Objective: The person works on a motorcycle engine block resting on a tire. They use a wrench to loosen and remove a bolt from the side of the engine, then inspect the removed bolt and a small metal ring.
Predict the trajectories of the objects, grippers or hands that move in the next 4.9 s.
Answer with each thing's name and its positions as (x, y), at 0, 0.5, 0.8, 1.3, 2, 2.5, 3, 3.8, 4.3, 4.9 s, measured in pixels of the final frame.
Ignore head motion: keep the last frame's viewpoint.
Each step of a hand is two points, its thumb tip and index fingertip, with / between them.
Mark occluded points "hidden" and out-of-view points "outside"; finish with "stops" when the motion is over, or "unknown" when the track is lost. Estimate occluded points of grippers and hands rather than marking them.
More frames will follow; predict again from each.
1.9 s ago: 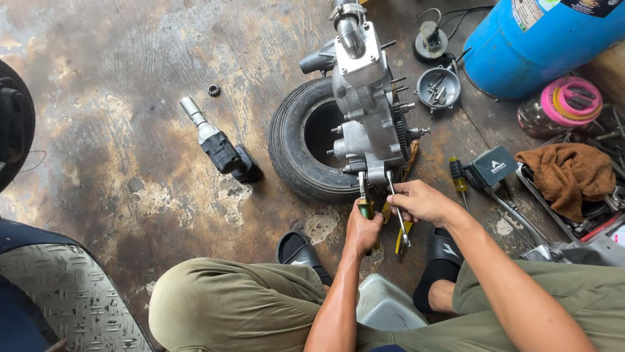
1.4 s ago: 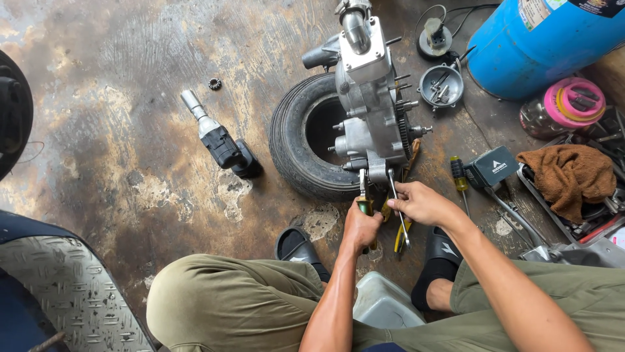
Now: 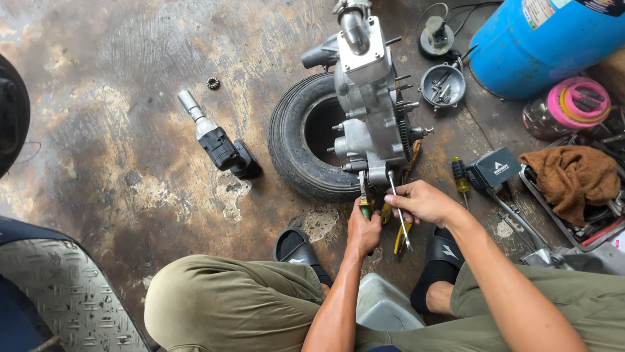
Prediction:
silver combination wrench: (400, 210) (401, 184) (405, 181) (403, 209) (402, 183) (411, 202) (467, 160) (446, 175) (444, 179) (434, 177)
right hand: (391, 200)/(392, 209) (399, 189)/(401, 188) (407, 187)/(409, 188) (395, 197)/(397, 212) (405, 186)/(402, 177) (407, 192)/(406, 193) (477, 151)/(475, 150) (457, 172)/(456, 173) (455, 177)/(451, 176) (409, 179)/(407, 174)

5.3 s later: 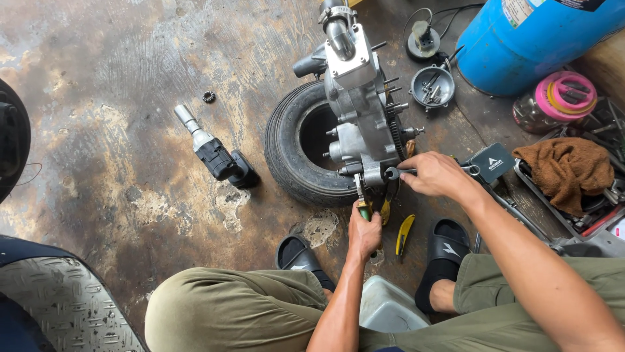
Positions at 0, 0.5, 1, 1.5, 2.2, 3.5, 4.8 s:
green and yellow pliers: (362, 203) (361, 203) (361, 202) (361, 202) (364, 201) (363, 200) (340, 221)
silver combination wrench: (430, 172) (429, 177) (430, 173) (419, 171) (409, 174) stops
left hand: (378, 214)/(366, 199) (378, 214)/(366, 198) (378, 213)/(368, 198) (378, 212)/(367, 198) (377, 214)/(371, 200) (378, 211)/(368, 198) (356, 226)/(334, 221)
right hand: (406, 174)/(402, 170) (400, 178)/(399, 172) (398, 176)/(396, 171) (406, 172)/(407, 166) (387, 170)/(389, 184) (391, 175)/(390, 171) (389, 176)/(388, 176)

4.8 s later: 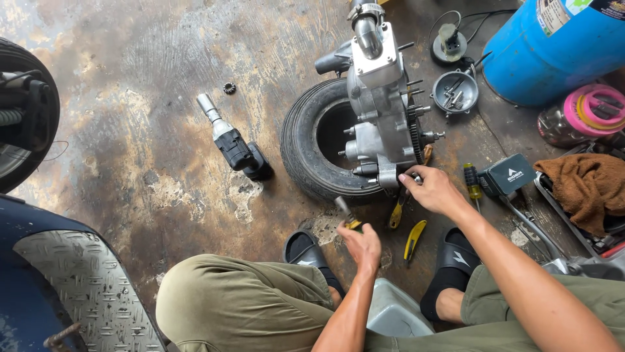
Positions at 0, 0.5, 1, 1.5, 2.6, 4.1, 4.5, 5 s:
silver combination wrench: (421, 181) (417, 178) (421, 178) (424, 179) (449, 186) stops
left hand: (366, 228)/(345, 221) (351, 219)/(325, 230) (358, 185)/(361, 186) (369, 184)/(372, 176) (369, 181)/(374, 178) stops
right hand: (405, 180)/(404, 180) (403, 177)/(401, 177) (406, 172)/(406, 178) (410, 174)/(410, 179) (409, 179)/(410, 171) stops

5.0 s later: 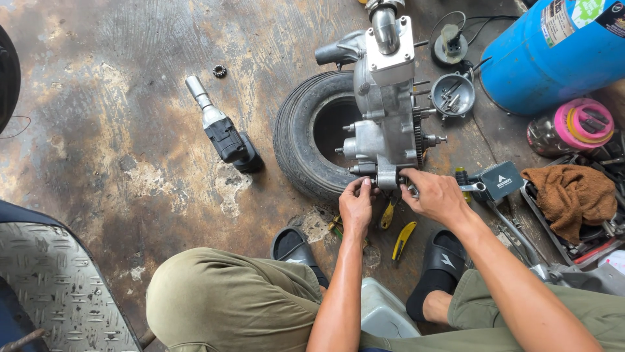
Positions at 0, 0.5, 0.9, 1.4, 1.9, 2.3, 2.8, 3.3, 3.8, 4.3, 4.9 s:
silver combination wrench: (445, 190) (446, 189) (446, 188) (446, 189) (448, 188) (450, 188) (473, 189) (531, 225) (525, 232) stops
long steel bolt: (399, 180) (399, 180) (399, 180) (399, 180) (401, 181) (403, 179) (423, 173) (473, 201) (473, 207) (468, 209) (467, 210)
small silver nut: (372, 181) (372, 182) (371, 181) (370, 182) (368, 183) (368, 182) (357, 177) (427, 198) (429, 201) (422, 201) (421, 202)
left hand: (367, 181)/(368, 179) (366, 181)/(367, 179) (365, 181)/(367, 179) (363, 182)/(365, 178) (357, 182)/(361, 178) (358, 181)/(361, 177) (351, 180)/(352, 174) (422, 201)/(426, 191) (425, 204)/(429, 193) (410, 199)/(425, 192) (407, 197)/(421, 198)
right hand: (405, 185)/(404, 174) (408, 185)/(405, 175) (408, 185)/(404, 173) (410, 186)/(405, 175) (409, 186)/(407, 177) (413, 184)/(413, 176) (438, 179)/(437, 169) (499, 214)/(498, 199) (494, 219)/(496, 203) stops

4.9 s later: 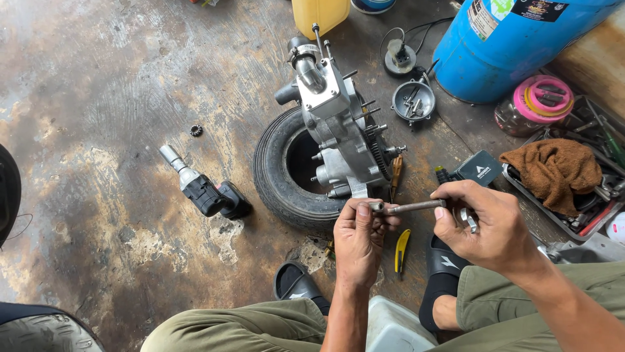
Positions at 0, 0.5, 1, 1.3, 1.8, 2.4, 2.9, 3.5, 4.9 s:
silver combination wrench: (471, 221) (473, 220) (472, 218) (474, 219) (469, 217) (462, 210) (455, 214) (447, 215) (465, 225)
small silver nut: (376, 207) (380, 206) (379, 205) (382, 206) (380, 205) (380, 205) (377, 205) (392, 221) (359, 207)
left hand: (361, 206)/(376, 204) (375, 211)/(377, 199) (377, 211)/(378, 197) (379, 213)/(379, 194) (381, 214)/(374, 192) (384, 217)/(372, 192) (383, 216)/(380, 195) (406, 228)/(400, 208) (353, 207)/(364, 191)
right hand: (440, 214)/(438, 197) (443, 213)/(441, 196) (442, 211)/(441, 194) (442, 211)/(439, 195) (438, 212)/(435, 196) (434, 208)/(431, 199) (431, 206)/(423, 194) (419, 219)/(402, 196) (424, 219)/(423, 205)

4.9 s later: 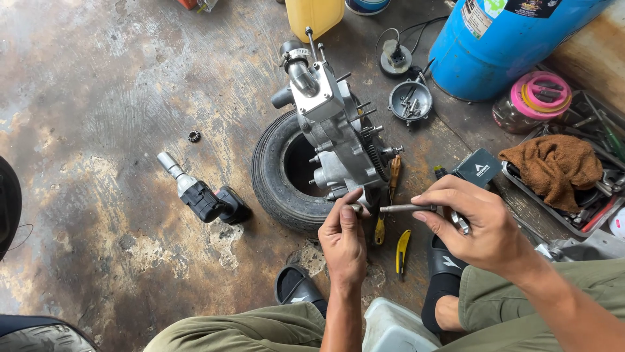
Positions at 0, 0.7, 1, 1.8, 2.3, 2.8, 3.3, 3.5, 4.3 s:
small silver nut: (355, 208) (372, 213) (371, 211) (373, 211) (374, 213) (376, 214) stops
left hand: (349, 208)/(361, 192) (369, 212)/(378, 200) (374, 216)/(372, 198) (377, 220)/(375, 204) (376, 219)/(378, 206) (377, 219)/(385, 207) (377, 217)/(387, 214) (378, 218)/(387, 212) (380, 218)/(384, 222)
right hand: (420, 218)/(418, 204) (414, 224)/(414, 210) (415, 223)/(415, 210) (417, 219)/(420, 214) (419, 218)/(423, 216) (420, 215)/(426, 221) stops

